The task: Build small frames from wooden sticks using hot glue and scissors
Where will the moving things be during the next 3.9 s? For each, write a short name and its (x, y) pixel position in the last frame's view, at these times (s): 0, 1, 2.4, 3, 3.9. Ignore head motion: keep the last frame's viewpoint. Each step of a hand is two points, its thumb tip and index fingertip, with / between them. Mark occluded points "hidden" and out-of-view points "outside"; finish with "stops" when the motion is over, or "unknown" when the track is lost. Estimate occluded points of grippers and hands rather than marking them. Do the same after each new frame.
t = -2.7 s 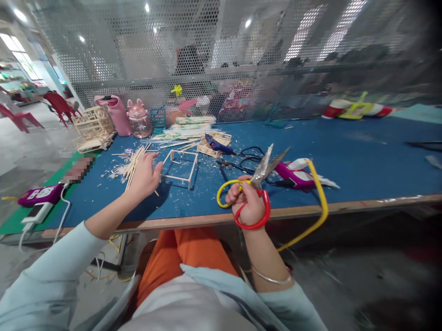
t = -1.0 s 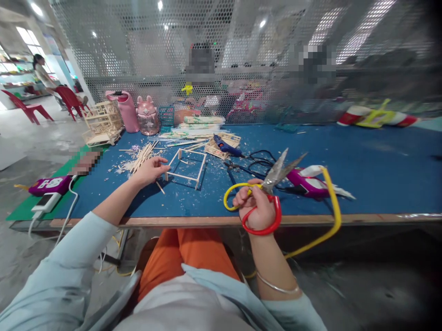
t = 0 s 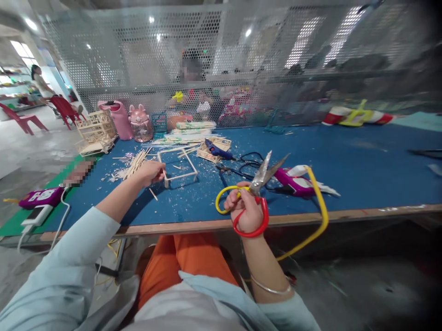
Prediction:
right hand: (241, 188)/(241, 186) (240, 188)/(240, 186) (240, 188)/(241, 186) (240, 188)/(241, 186) (250, 195)/(259, 189)

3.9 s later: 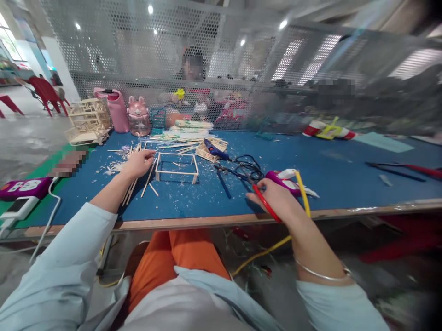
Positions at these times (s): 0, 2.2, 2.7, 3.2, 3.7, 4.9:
scissors with red and yellow handles: (258, 190) (239, 179) stops
small rectangular stick frame: (177, 167) (177, 167) (177, 167) (177, 167) (174, 167) (189, 185)
right hand: (247, 193)/(255, 188) (46, 282)/(66, 278) (222, 114)/(220, 116) (250, 113)/(242, 122) (170, 180)/(174, 176) (216, 187)/(216, 191)

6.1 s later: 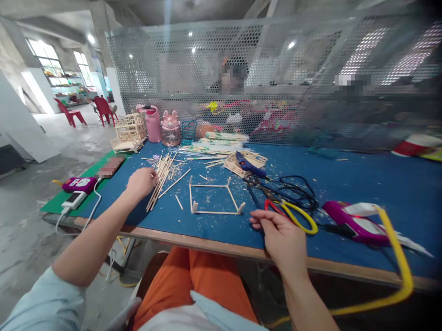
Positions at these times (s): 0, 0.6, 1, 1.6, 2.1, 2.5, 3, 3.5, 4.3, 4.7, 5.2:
thin wooden stick: hidden hidden hidden (184, 183) (180, 173) (216, 202) (235, 192) (217, 213) stops
left hand: (157, 177)/(156, 179) (159, 178)/(158, 177) (156, 174)/(156, 175) (174, 195)/(169, 194) (162, 184)/(160, 186) (191, 202)/(192, 203) (189, 207)/(192, 197) (188, 210)/(189, 188) (187, 208)/(189, 191) stops
right hand: (259, 213)/(253, 213) (249, 210)/(253, 204) (250, 211)/(251, 205) (249, 213)/(251, 207) (249, 214)/(248, 208) (242, 209)/(235, 201) (264, 206)/(259, 206) (250, 218)/(245, 219) (241, 217)/(238, 220) stops

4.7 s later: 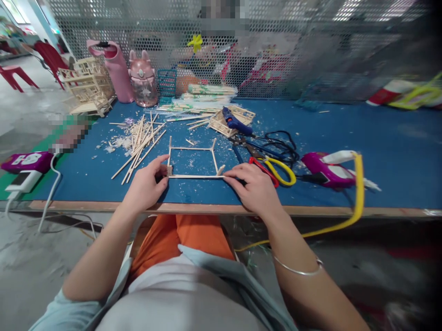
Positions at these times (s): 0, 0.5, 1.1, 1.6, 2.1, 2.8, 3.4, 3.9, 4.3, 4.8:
blue-handled cutting pliers: (241, 145) (241, 145) (241, 145) (241, 145) (241, 145) (245, 145) (286, 118) (238, 148) (282, 143) (235, 177)
thin wooden stick: (198, 177) (200, 176) (203, 173) (198, 174) (200, 174) (211, 181) (231, 178) (258, 196) (206, 148) (207, 150)
left hand: (166, 178)/(170, 156) (168, 176)/(171, 156) (168, 176)/(172, 159) (168, 176)/(170, 158) (162, 173)/(162, 149) (201, 192)/(202, 202) (221, 190)/(226, 198) (258, 216)/(244, 233) (205, 163)/(204, 179) (202, 167)/(201, 184)
right hand: (226, 175)/(222, 177) (226, 175)/(222, 176) (221, 177)/(218, 177) (221, 176)/(220, 179) (223, 178)/(220, 180) (248, 152)/(250, 155) (356, 137)/(330, 160) (284, 173)/(228, 161) (272, 201)/(259, 143) (265, 212)/(230, 169)

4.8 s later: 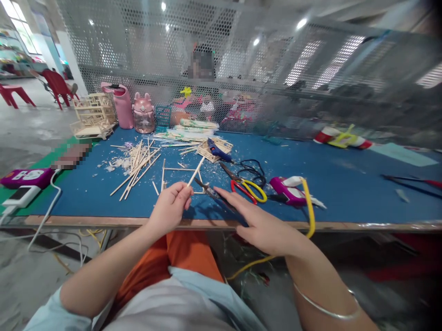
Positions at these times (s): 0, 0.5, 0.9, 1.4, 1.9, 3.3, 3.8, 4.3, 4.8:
blue-handled cutting pliers: (218, 196) (214, 203) (209, 205) (223, 217) (224, 179) (224, 174) (224, 174) (224, 174) hidden
thin wooden stick: (195, 172) (208, 179) (206, 183) (219, 184) (208, 166) (217, 175) (199, 193) (199, 189) (190, 155)
left hand: (192, 185)/(190, 199) (196, 194)/(195, 208) (200, 198)/(193, 214) (210, 214)/(206, 225) (204, 223)/(210, 233) (166, 168)/(164, 154) (166, 165)/(168, 153) (160, 154)/(161, 150) (166, 156)/(169, 157)
right hand: (240, 223)/(213, 188) (220, 222)/(207, 194) (216, 222)/(207, 199) (233, 241)/(212, 215) (220, 186)/(234, 178) (226, 187)/(227, 185) (215, 200)/(213, 200) (214, 199)/(211, 194) (209, 163)/(204, 163)

